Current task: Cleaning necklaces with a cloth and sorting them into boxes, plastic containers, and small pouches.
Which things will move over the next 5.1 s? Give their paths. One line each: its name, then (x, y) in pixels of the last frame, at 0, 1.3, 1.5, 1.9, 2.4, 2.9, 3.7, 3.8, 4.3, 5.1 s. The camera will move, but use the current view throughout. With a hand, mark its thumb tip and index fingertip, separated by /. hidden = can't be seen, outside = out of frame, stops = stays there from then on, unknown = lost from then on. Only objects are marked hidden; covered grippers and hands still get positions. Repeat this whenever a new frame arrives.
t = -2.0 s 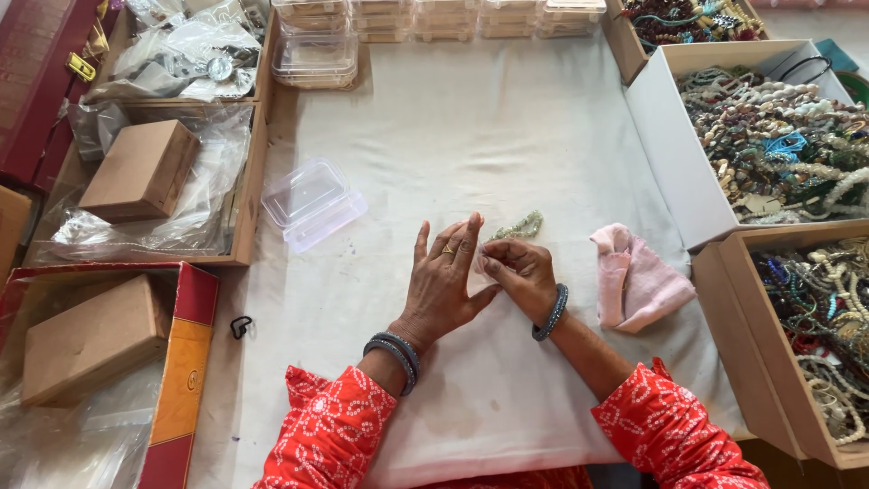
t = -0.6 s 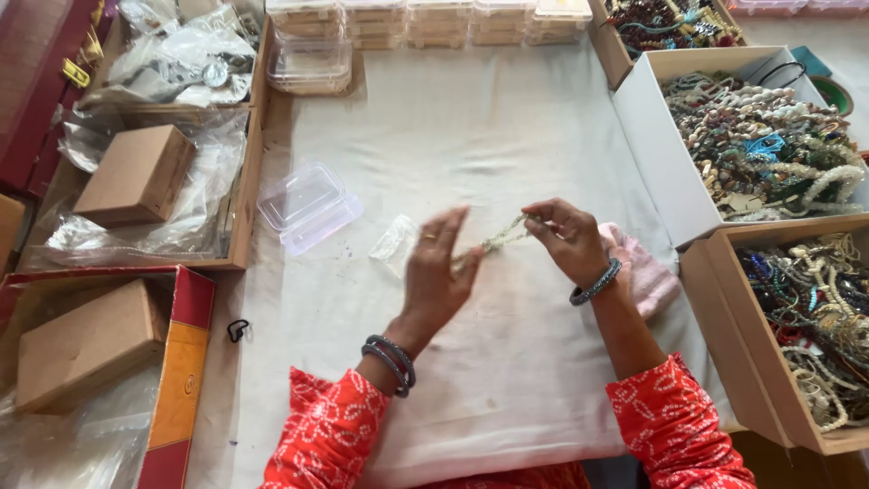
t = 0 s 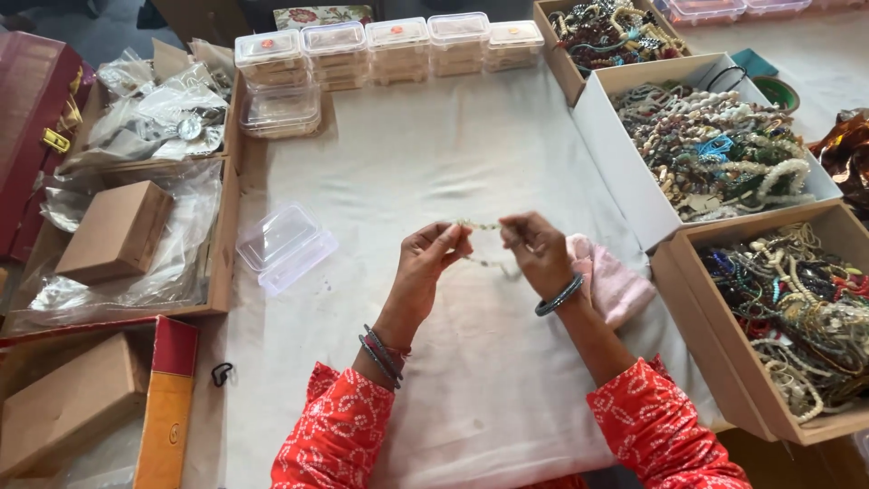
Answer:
pale green bead necklace: (486, 242) (470, 253) (466, 244) (461, 234) (461, 244) (464, 250) (486, 245) (485, 247) (480, 251) (468, 262)
small clear plastic bag: (371, 285) (371, 285) (371, 285) (371, 285) (371, 285) (371, 285) (371, 285) (377, 286) (396, 276) (443, 274)
left hand: (457, 229)/(470, 231) (481, 254)/(483, 247) (467, 245)/(473, 250) (453, 236)/(467, 224) (468, 252)/(472, 249) (472, 262)/(474, 255) (418, 263)/(400, 226) (404, 285)/(378, 242) (410, 293)/(399, 256) (463, 288)/(455, 244)
right hand: (506, 229)/(504, 218) (489, 246)/(483, 232) (487, 248)/(480, 233) (486, 250)/(479, 242) (480, 247)/(481, 225) (477, 258)/(467, 232) (492, 243)/(486, 228) (492, 242)/(485, 230) (488, 247)/(479, 237) (481, 258)/(475, 246)

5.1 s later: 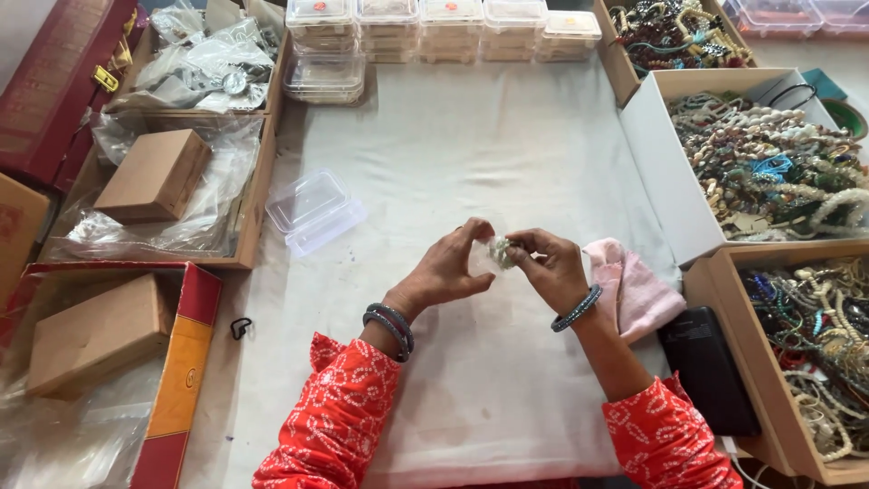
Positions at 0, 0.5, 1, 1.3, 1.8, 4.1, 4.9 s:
pale green bead necklace: (500, 250) (492, 253) (474, 250) (492, 256) (493, 250) (505, 248) (509, 250)
small clear plastic bag: (482, 255) (490, 255) (482, 243) (497, 249) (498, 238) (503, 245) (506, 249)
left hand: (490, 276)/(488, 232) (493, 274)/(502, 218) (498, 259)/(483, 190) (488, 244)/(475, 196) (489, 245)/(497, 241) outside outside
right hand: (511, 249)/(506, 236) (504, 254)/(505, 228) (507, 243)/(511, 222) (512, 242)/(507, 241) (511, 245)/(512, 222) (520, 238)/(526, 224) (520, 239)/(527, 223)

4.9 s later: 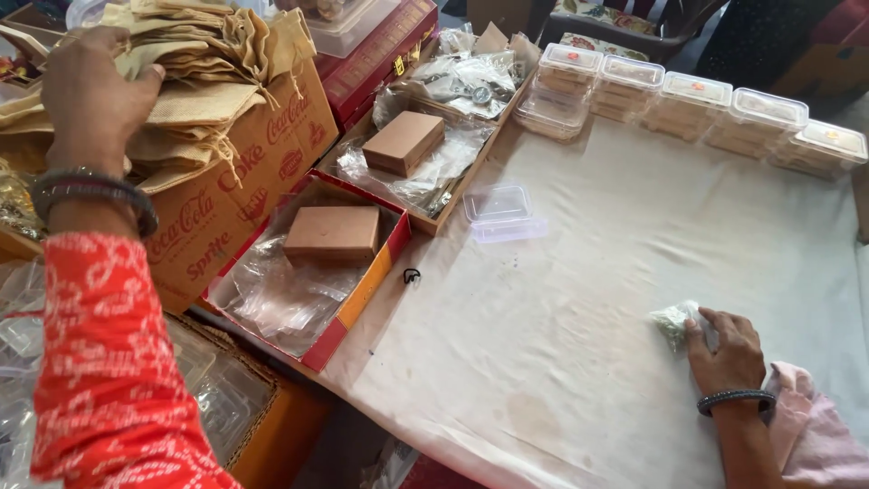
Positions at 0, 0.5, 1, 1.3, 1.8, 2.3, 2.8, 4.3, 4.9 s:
small clear plastic bag: (675, 323) (675, 324) (678, 327) (678, 324) (679, 321) (675, 320) (717, 322) (682, 323) (665, 317)
beige drawstring pouch: hidden hidden hidden hidden (201, 116) (421, 178) (642, 297) (630, 314) (634, 313)
left hand: (158, 72)/(124, 40) (175, 59)/(182, 70) (191, 109)/(185, 115) (141, 143)/(140, 137) (198, 119)/(179, 103) (410, 146)/(402, 150) (640, 292)/(635, 296) (635, 340)/(643, 282) (641, 341)/(650, 271)
right hand: (691, 322)/(704, 310) (692, 322)/(704, 311) (694, 324)/(707, 314) (695, 320)/(708, 313) (695, 320)/(708, 312) (695, 321)/(710, 310) (645, 328)/(666, 309) (691, 324)/(710, 329) (688, 328)/(702, 334)

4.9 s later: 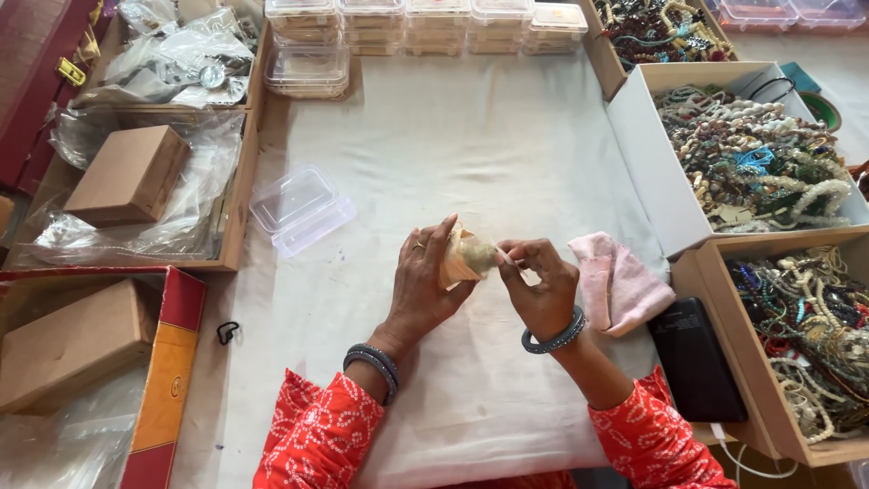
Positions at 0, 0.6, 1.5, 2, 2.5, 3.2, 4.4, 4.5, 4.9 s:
beige drawstring pouch: (459, 258) (460, 265) (429, 253) (443, 242) (432, 254) (443, 261) (467, 270) (469, 276) (466, 283)
left hand: (476, 278)/(453, 213) (477, 282)/(462, 218) (458, 269)/(441, 272) (468, 270)/(461, 267) (472, 273)/(463, 275) (484, 281)/(477, 282) (450, 255)/(434, 238) (434, 237)/(407, 206) (467, 271)/(471, 258)
right hand: (503, 252)/(516, 253) (494, 261)/(496, 256) (467, 267)/(476, 263) (477, 263)/(483, 256) (477, 265)/(467, 259) (469, 278)/(469, 272) (485, 273)/(477, 272) (485, 275)/(476, 272) (489, 264)/(475, 256)

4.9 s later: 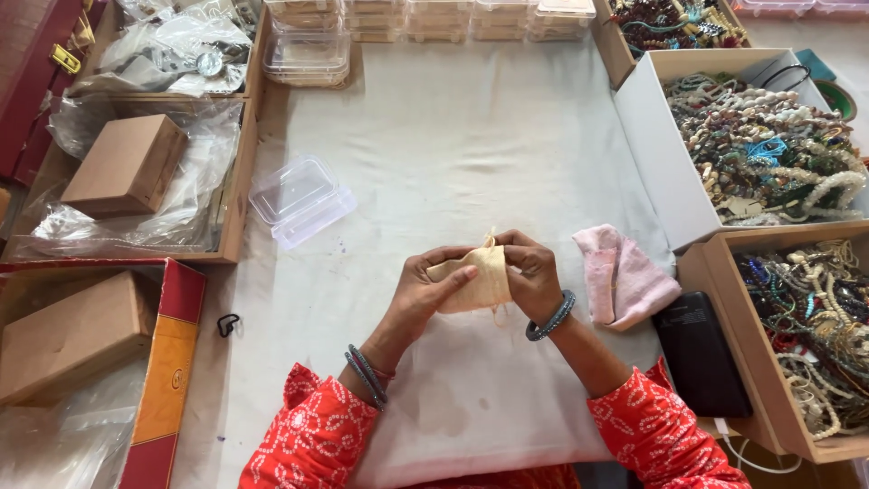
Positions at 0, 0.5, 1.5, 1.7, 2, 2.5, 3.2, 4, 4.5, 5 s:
beige drawstring pouch: (470, 280) (448, 265) (476, 251) (475, 262) (471, 272) (522, 227) (469, 246) (470, 245) (463, 239) (468, 237)
clear hinged plastic container: (301, 201) (301, 201) (301, 201) (301, 201) (301, 201) (428, 202) (472, 219) (474, 216) (455, 211) (453, 209)
left hand: (472, 268)/(476, 254) (445, 253)/(446, 236) (456, 260)/(453, 235) (451, 254)/(459, 249) (409, 231)/(401, 213) (425, 255)/(422, 254) (443, 273)/(432, 227) (457, 279)/(445, 247) (473, 271)/(462, 235) (476, 279)/(468, 242)
right hand: (493, 260)/(480, 252) (479, 266)/(463, 244) (505, 235)/(497, 236) (484, 254)/(482, 248) (484, 261)/(498, 262) (532, 223)/(531, 218) (483, 243)/(487, 217) (495, 249)/(492, 233) (489, 260)/(490, 249) (493, 229)/(488, 217)

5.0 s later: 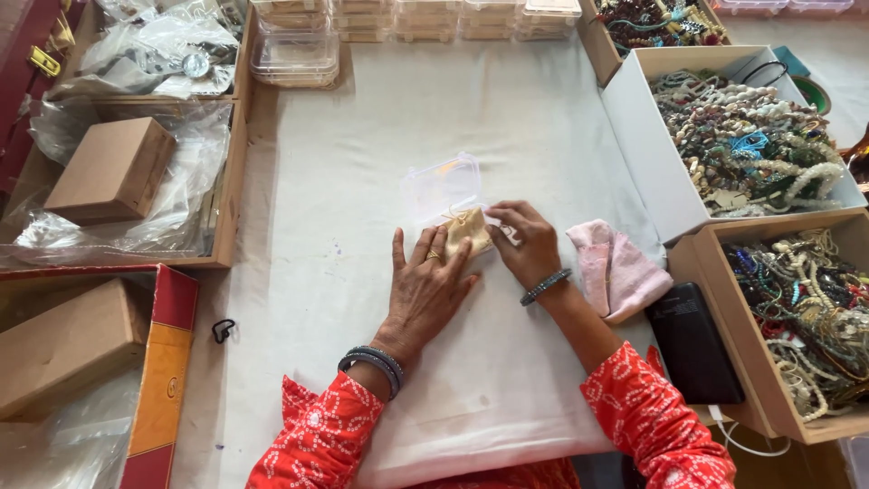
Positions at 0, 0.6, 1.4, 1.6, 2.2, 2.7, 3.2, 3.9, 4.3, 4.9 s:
clear hinged plastic container: (449, 208) (450, 207) (450, 209) (450, 207) (447, 208) (446, 206) (452, 211) (453, 218) (461, 234) (466, 233)
left hand: (475, 277)/(466, 240) (474, 282)/(468, 249) (473, 288)/(457, 247) (473, 287)/(460, 247) (458, 270)/(456, 258) (470, 284)/(457, 239) (463, 270)/(429, 225) (455, 272)/(429, 235) (428, 264)/(434, 220) (450, 270)/(441, 224)
right hand: (490, 226)/(484, 214) (477, 264)/(468, 243) (500, 231)/(491, 214) (517, 240)/(503, 235) (477, 255)/(473, 225) (467, 261)/(464, 233) (485, 249)/(485, 237) (482, 197)/(477, 173) (517, 227)/(492, 221) (483, 251)/(487, 209)

